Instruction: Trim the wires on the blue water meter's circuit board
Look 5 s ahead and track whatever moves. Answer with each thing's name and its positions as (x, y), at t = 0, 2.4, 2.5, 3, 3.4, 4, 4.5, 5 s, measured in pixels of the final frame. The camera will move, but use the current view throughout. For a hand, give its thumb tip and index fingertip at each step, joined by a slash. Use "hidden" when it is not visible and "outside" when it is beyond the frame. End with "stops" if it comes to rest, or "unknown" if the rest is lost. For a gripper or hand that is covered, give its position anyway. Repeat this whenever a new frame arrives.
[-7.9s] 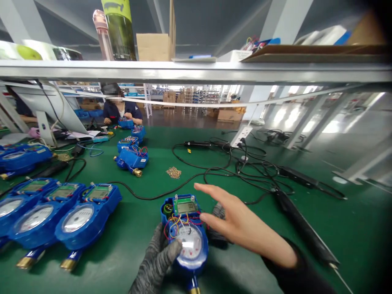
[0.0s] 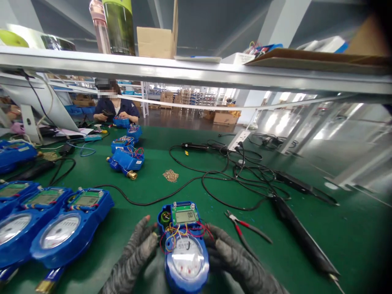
blue water meter: (185, 249) (173, 210) (170, 202) (182, 250) (178, 249) stops
green LCD circuit board in blue tray: (185, 215) hidden (164, 264) (211, 219) (188, 202) (175, 200) (181, 202) (188, 205)
red-handled wire cutters: (244, 229) (244, 229) (244, 229) (244, 229) (244, 229) (244, 229) (243, 231) (255, 211)
left hand: (152, 228)/(156, 217) (166, 222)/(163, 200) (166, 213)/(154, 193) (179, 211)/(187, 212) (174, 204)/(174, 195) (165, 217)/(162, 205) (165, 212)/(169, 201) (185, 194)/(184, 190)

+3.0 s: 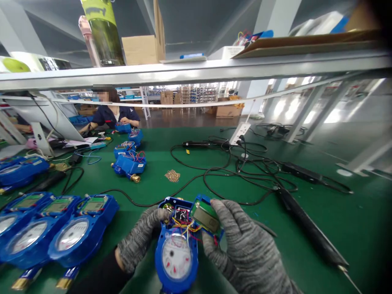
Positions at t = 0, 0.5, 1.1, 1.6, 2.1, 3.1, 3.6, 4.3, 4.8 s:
green LCD circuit board in blue tray: (206, 216) (185, 201) (174, 200) (181, 201) (186, 204) (185, 210) stops
red-handled wire cutters: (263, 227) (263, 227) (263, 227) (248, 226) (256, 206) (205, 213) (203, 213) (202, 216) (199, 217)
left hand: (174, 210)/(184, 211) (169, 204)/(172, 195) (165, 217)/(162, 206) (166, 212)/(169, 201) (180, 194)/(181, 190) (180, 196)/(186, 190) (181, 195)/(187, 191) (182, 198)/(189, 192) (181, 199)/(188, 194)
right hand: (214, 227)/(214, 201) (195, 213)/(190, 191) (193, 244)/(189, 220) (266, 249)/(256, 218) (253, 213)/(251, 201) (211, 196)/(201, 195) (208, 194)/(199, 196) (208, 200)/(195, 200) (207, 197)/(193, 200)

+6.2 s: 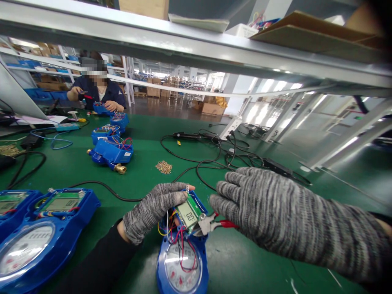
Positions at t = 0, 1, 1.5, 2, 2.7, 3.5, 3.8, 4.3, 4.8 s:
red-handled wire cutters: (216, 223) (216, 222) (216, 223) (217, 223) (218, 224) (238, 221) (237, 222) (223, 223) (218, 220)
left hand: (191, 196)/(195, 189) (190, 196)/(194, 189) (192, 195)/(195, 189) (191, 195)/(195, 189) (187, 194)/(191, 188) (187, 189)/(190, 182) (187, 189)/(189, 182) (189, 190)/(192, 183) (190, 191)/(192, 184)
right hand: (227, 202)/(215, 205) (228, 211)/(213, 206) (229, 208)/(215, 208) (229, 211)/(216, 207) (230, 218)/(217, 208) (239, 222)/(236, 209) (242, 225)/(238, 207) (238, 217)/(224, 207) (229, 202)/(217, 201)

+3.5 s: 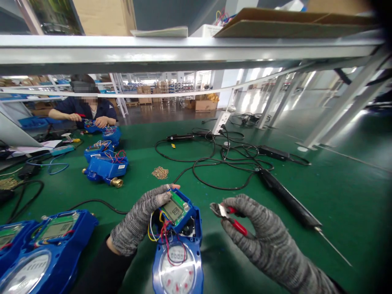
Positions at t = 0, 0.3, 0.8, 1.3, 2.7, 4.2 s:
red-handled wire cutters: (229, 217) (228, 218) (211, 222) (205, 220) stops
right hand: (230, 218)/(226, 205) (234, 221)/(227, 203) (226, 214)/(210, 206) (215, 200)/(203, 201) (217, 201)/(204, 206) (218, 208)/(205, 205)

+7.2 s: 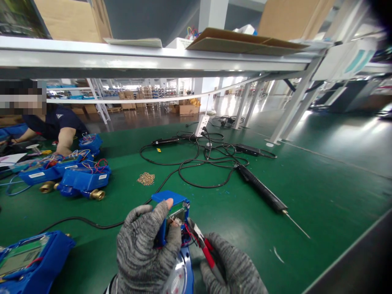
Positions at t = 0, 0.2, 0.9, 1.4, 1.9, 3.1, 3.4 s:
green LCD circuit board in blue tray: (173, 214) (173, 213) (173, 213) (174, 213) (168, 218) stops
red-handled wire cutters: hidden (204, 246) (203, 246) (230, 226) (219, 220) (191, 226) (194, 226)
left hand: (168, 220)/(169, 201) (168, 218)/(167, 201) (166, 215)/(164, 198) (172, 209)/(164, 192) (165, 204)/(166, 193) stops

